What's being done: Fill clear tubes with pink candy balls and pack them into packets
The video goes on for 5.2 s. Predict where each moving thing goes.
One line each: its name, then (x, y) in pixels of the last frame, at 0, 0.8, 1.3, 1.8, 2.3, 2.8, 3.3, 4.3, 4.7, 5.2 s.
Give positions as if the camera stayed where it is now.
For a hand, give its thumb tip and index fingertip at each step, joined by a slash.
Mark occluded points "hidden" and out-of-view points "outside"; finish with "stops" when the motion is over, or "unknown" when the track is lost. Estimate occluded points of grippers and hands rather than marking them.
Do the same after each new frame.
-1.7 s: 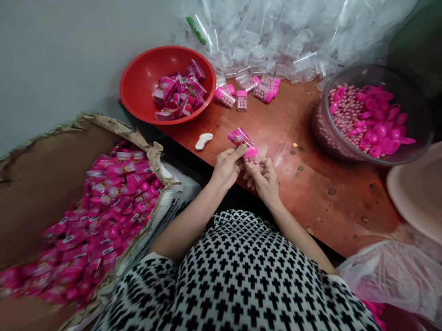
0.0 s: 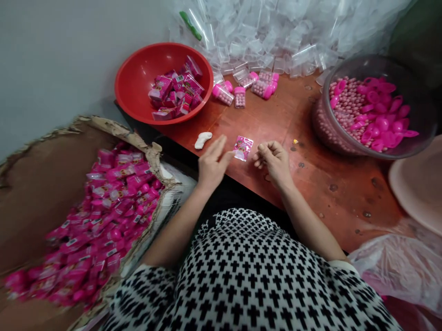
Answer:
pink-capped candy tube: (240, 97) (240, 97) (238, 94) (244, 122) (245, 154) (250, 152) (247, 153) (252, 147) (251, 149) (235, 145)
pink printed packet: (242, 148) (243, 145) (225, 148) (214, 140) (228, 137) (230, 136) (233, 133) (245, 132) (247, 138) (230, 140)
left hand: (235, 151)/(228, 140) (244, 147)/(244, 150) (230, 144)/(224, 156) (212, 137)/(212, 140) (227, 137)/(231, 139) (228, 136)/(230, 138) (244, 134)/(238, 142) (259, 141)/(252, 147) (257, 146)/(252, 153) (240, 153)/(238, 158)
right hand: (260, 142)/(262, 150) (243, 146)/(250, 134) (234, 105)/(242, 93) (246, 128)/(248, 133) (244, 160)/(244, 161) (248, 158)/(248, 159) (246, 158)/(246, 159) (250, 158)/(250, 159) (255, 158)/(254, 157) (247, 154)/(253, 156)

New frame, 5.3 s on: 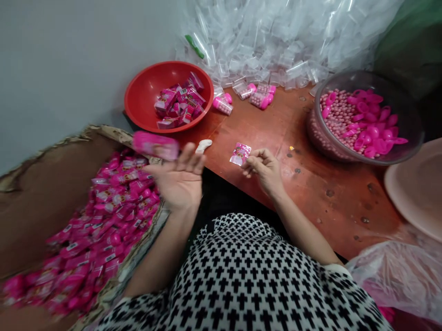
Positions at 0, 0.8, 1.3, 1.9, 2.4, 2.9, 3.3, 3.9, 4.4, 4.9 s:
pink-capped candy tube: (222, 106) (222, 106) (222, 106) (232, 111) (242, 158) (249, 156) (246, 155) (243, 154) (173, 152) hidden
pink printed packet: (240, 154) (246, 149) (234, 158) (213, 151) (227, 145) (234, 139) (239, 136) (235, 138) (166, 149) hidden
left hand: (151, 151)/(186, 149) (245, 157)/(245, 150) (240, 157)/(238, 161) (212, 143)/(211, 148) (227, 141)/(227, 146) (250, 146)/(242, 157) (252, 148)/(247, 156) (248, 149)/(244, 153) (181, 156)/(193, 156) (244, 157)/(246, 150)
right hand: (248, 156)/(253, 158) (247, 149)/(255, 143) (233, 146)/(235, 141) (230, 111)/(231, 118) (240, 158)/(242, 166) (244, 161)/(246, 164) (246, 157)/(246, 164) (250, 162)/(251, 156) (241, 157)/(247, 158) (254, 151)/(258, 158)

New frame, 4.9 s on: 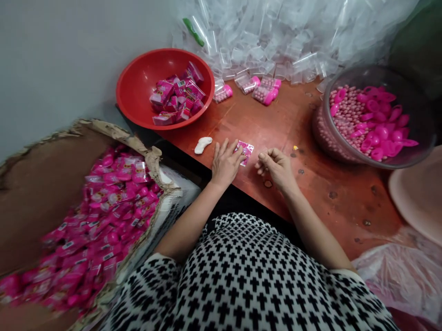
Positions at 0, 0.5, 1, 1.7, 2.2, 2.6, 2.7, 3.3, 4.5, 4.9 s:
pink-capped candy tube: (262, 96) (262, 96) (262, 96) (262, 96) (249, 120) (250, 123) (252, 126) (243, 156) (247, 151) (244, 152)
pink printed packet: (244, 153) (248, 153) (243, 154) (236, 155) (218, 147) (207, 146) (207, 147) (223, 143) (241, 136) (238, 139)
left hand: (246, 156)/(248, 148) (246, 156)/(250, 151) (201, 141)/(202, 144) (244, 156)/(237, 162) (222, 146)/(220, 150) (212, 139)/(210, 143) (208, 138)/(207, 143) (223, 138)/(224, 142) (252, 149)/(246, 155) (250, 146)/(245, 155)
right hand: (259, 152)/(262, 159) (251, 150)/(258, 145) (245, 152)/(252, 149) (251, 122)/(252, 122) (257, 107)/(260, 106) (252, 127)/(252, 122) (251, 131)/(254, 129) (240, 161)/(244, 164) stops

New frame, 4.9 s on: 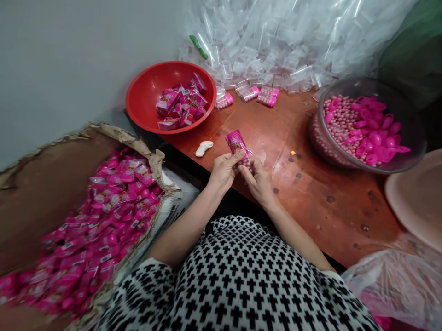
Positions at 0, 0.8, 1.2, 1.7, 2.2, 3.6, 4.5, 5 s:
pink printed packet: (237, 143) (240, 152) hidden hidden hidden hidden hidden hidden
pink-capped candy tube: (269, 93) (269, 93) (269, 93) (269, 93) (269, 93) hidden (243, 159) (247, 160)
pink printed packet: (242, 158) (242, 158) (242, 158) (242, 158) (240, 153) (219, 153) (229, 148) (230, 149)
left hand: (248, 151)/(244, 159) (255, 163)/(248, 173) (150, 162)/(174, 148) (242, 160)/(246, 156) (245, 156)/(244, 161) (216, 147)/(217, 150) (230, 142)/(229, 149) (227, 142)/(228, 146)
right hand: (240, 167)/(244, 166) (247, 164)/(255, 164) (262, 152)/(264, 158) (255, 155)/(259, 159) (242, 158)/(243, 147) unknown

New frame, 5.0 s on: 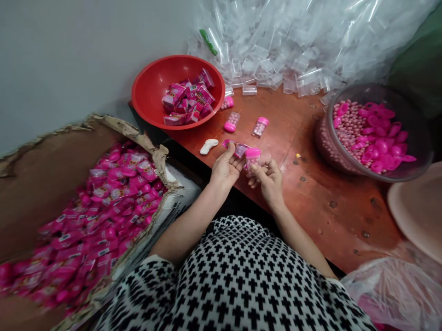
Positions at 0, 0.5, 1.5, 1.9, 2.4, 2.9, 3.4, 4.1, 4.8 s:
pink-capped candy tube: (253, 161) (251, 161) (257, 157) (257, 157) (258, 159) (258, 160) (257, 164) (273, 169) (273, 164)
pink printed packet: (235, 148) (240, 145) (249, 139) (249, 139) (248, 137) (248, 139) (245, 140) (248, 148) (247, 150)
left hand: (233, 141)/(235, 146) (240, 140)/(241, 147) (260, 149)/(254, 156) (263, 148)/(256, 154) (263, 145)/(253, 154) (261, 145)/(253, 154) (257, 143)/(250, 153) (258, 149)/(253, 158) (250, 147)/(244, 154)
right hand: (252, 164)/(258, 166) (250, 164)/(256, 167) (253, 163)/(259, 166) (251, 163)/(259, 167) (252, 163)/(257, 166) (252, 165)/(258, 169) (252, 169)/(256, 172) (270, 166)/(275, 174) (266, 163)/(270, 154)

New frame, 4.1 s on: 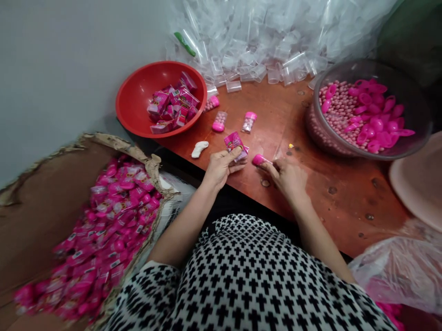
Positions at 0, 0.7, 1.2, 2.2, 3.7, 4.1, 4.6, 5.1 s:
pink-capped candy tube: (263, 163) (262, 158) (261, 165) (256, 161) (252, 162) (185, 154) hidden hidden
pink printed packet: (235, 145) (236, 148) (236, 149) (244, 142) (244, 145) (178, 151) hidden hidden
left hand: (244, 145)/(242, 155) (238, 145)/(233, 152) (232, 143)/(235, 148) (250, 144)/(246, 149) (256, 154)/(249, 161) (189, 161)/(205, 160) (241, 159)/(241, 152) (236, 157)/(241, 152)
right hand: (261, 160)/(269, 167) (257, 158)/(260, 148) (260, 171)/(259, 177) (252, 169)/(253, 175) (259, 169)/(258, 163) (250, 161)/(255, 160) (255, 157)/(259, 162) (247, 152)/(251, 151)

